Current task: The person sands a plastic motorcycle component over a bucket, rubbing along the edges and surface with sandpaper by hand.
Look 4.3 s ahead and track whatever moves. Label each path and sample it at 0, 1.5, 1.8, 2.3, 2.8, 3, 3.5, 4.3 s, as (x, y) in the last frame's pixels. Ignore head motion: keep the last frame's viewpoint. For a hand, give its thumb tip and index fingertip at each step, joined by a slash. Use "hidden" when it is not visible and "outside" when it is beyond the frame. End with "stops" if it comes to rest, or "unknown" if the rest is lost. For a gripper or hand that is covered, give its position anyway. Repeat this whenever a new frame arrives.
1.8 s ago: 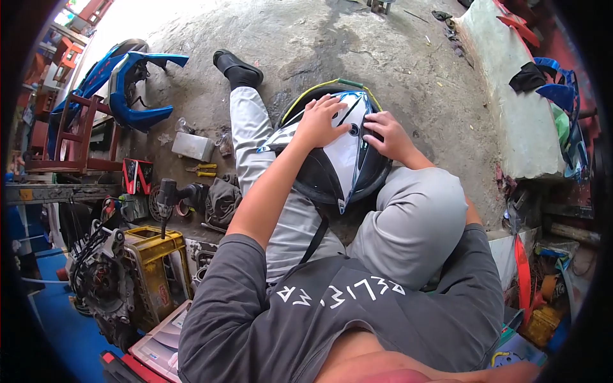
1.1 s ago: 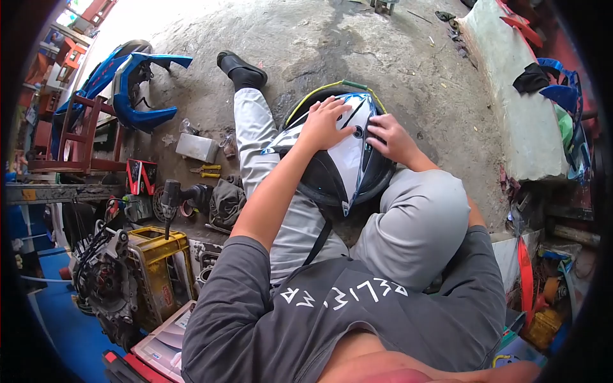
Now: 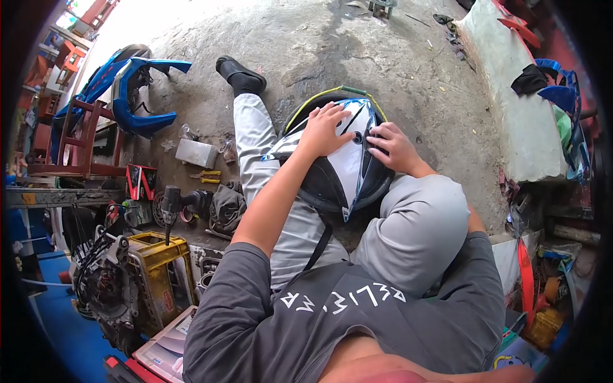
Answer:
right hand: (373, 152)/(369, 140) (370, 154)/(368, 144) (370, 149)/(369, 138) (373, 149)/(371, 137) (372, 142)/(369, 131) (372, 145)/(369, 137) (370, 139)/(370, 129) (372, 143)/(370, 135)

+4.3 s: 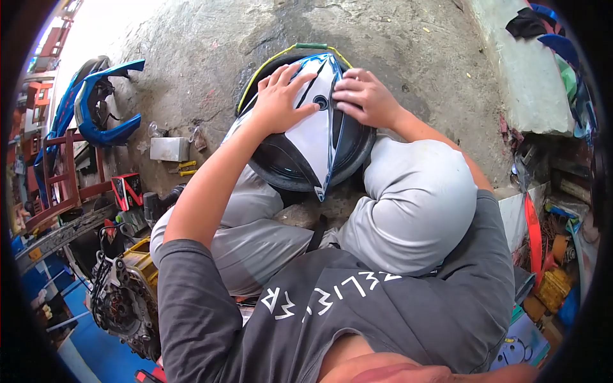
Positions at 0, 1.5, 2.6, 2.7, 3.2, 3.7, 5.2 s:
right hand: (341, 106)/(337, 97) (342, 115)/(338, 96) (343, 124)/(337, 107) (341, 117)/(338, 100) (343, 126)/(337, 104) (344, 130)/(335, 101) (350, 120)/(338, 96)

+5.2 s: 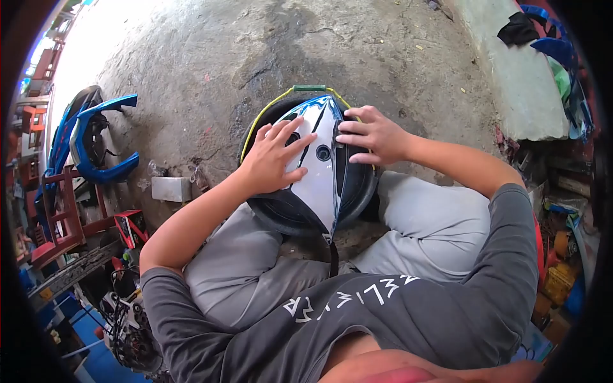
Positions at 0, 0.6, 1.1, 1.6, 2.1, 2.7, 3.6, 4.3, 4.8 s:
left hand: (302, 171)/(314, 135) (316, 179)/(323, 139) (314, 174)/(322, 139) stops
right hand: (354, 167)/(341, 145) (352, 169)/(342, 150) (350, 187)/(342, 172) (350, 155)/(340, 129) (347, 176)/(342, 156) (349, 186)/(342, 165) (346, 165)/(341, 146) (345, 170)/(336, 149) (346, 165)/(334, 142)

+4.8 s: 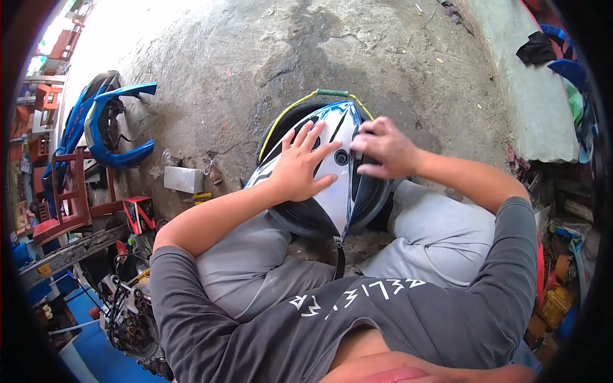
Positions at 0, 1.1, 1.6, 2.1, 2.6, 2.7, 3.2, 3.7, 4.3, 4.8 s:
right hand: (363, 172)/(353, 149) (364, 181)/(352, 163) (362, 182)/(351, 160) (365, 166)/(360, 146) (367, 178)/(362, 160) (371, 163)/(366, 144) (366, 184)/(357, 166) (365, 167)/(358, 147) stops

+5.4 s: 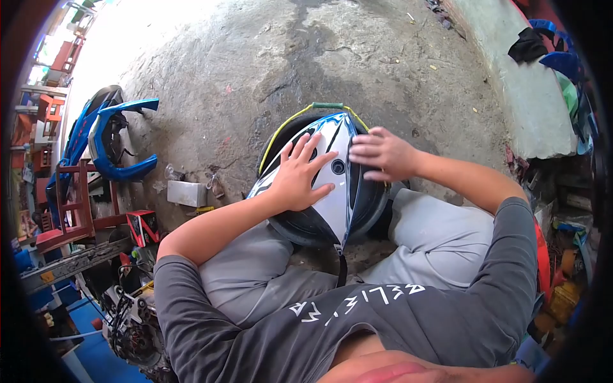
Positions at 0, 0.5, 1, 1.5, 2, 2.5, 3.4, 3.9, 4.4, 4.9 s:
right hand: (367, 179)/(354, 158) (366, 191)/(351, 172) (366, 173)/(353, 150) (366, 183)/(353, 167) (367, 186)/(354, 173) (368, 169)/(354, 157) (365, 187)/(356, 175) (363, 185)/(357, 172) (368, 178)/(353, 167) (361, 183)/(346, 172)

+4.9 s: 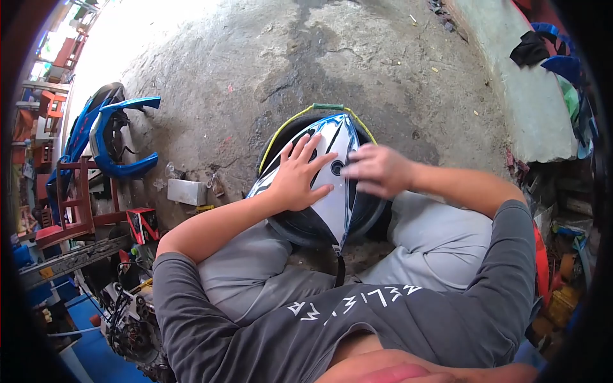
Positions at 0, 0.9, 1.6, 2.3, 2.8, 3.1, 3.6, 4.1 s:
small piece of dark sandpaper: hidden hidden hidden (351, 169) (356, 151) (353, 159) (352, 163) (351, 165)
right hand: (360, 185)/(345, 174) (361, 181)/(352, 170) (362, 197)/(348, 180) (365, 188)/(358, 177) (367, 167)/(366, 158) (367, 180)/(362, 173) (360, 181)/(353, 171) (358, 175)/(348, 164)

